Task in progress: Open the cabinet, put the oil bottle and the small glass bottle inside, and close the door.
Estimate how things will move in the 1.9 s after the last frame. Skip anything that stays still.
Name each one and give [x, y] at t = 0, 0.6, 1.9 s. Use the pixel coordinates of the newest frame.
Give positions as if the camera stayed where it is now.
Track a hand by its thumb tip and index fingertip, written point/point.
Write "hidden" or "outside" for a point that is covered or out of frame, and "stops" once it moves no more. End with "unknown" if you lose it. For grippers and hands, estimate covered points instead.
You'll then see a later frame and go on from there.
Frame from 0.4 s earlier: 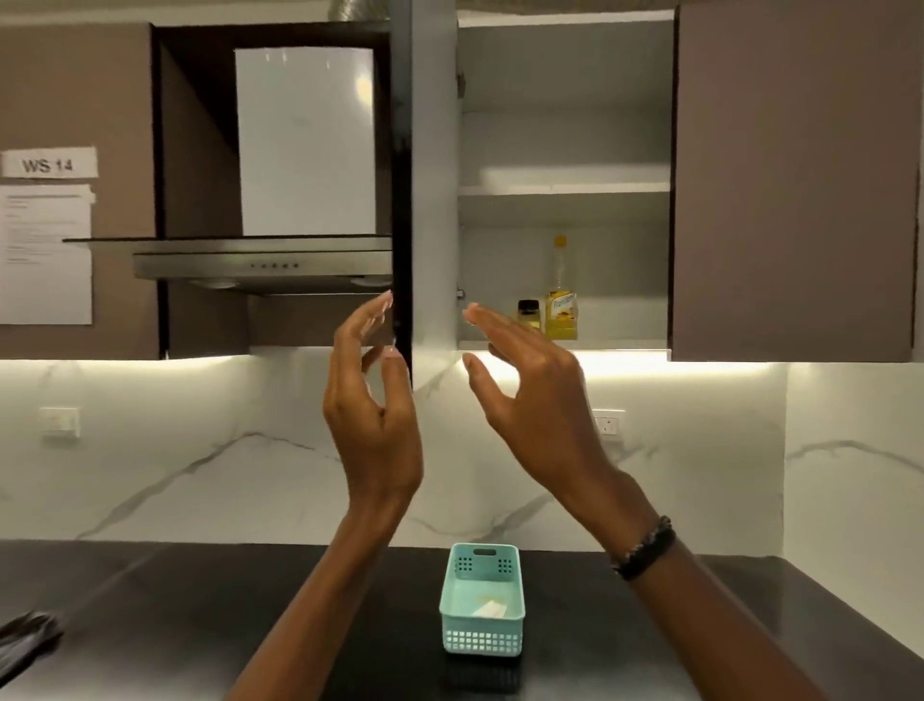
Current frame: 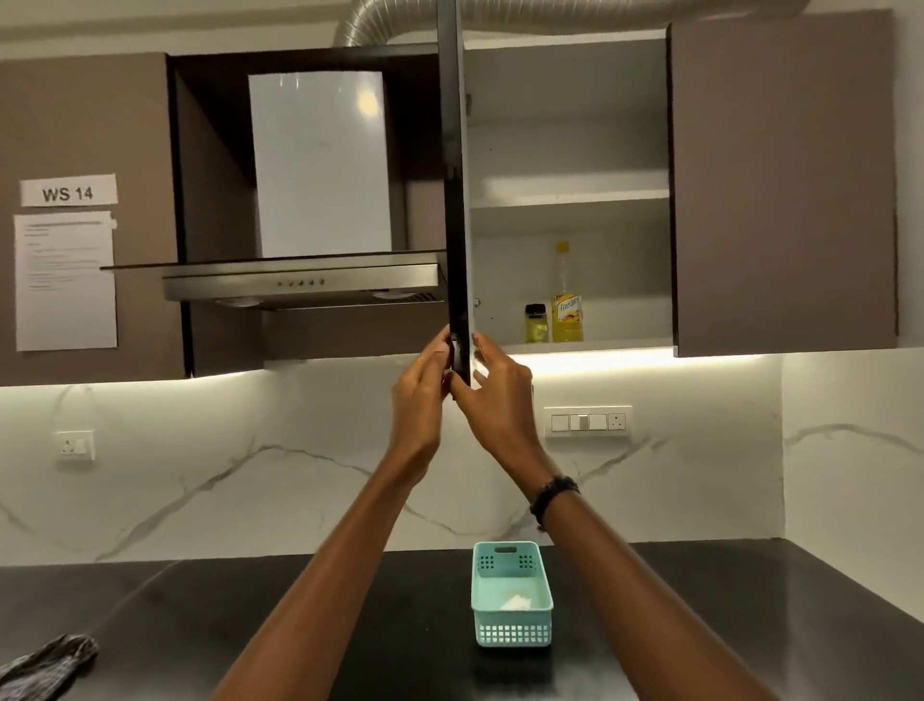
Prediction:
brown cabinet door: [456, 191] [547, 204] [575, 263]
left hand: [440, 349]/[447, 324] [596, 366]/[593, 330] [640, 396]/[654, 359]
right hand: [445, 367]/[466, 328] [585, 354]/[594, 346] [677, 348]/[686, 353]

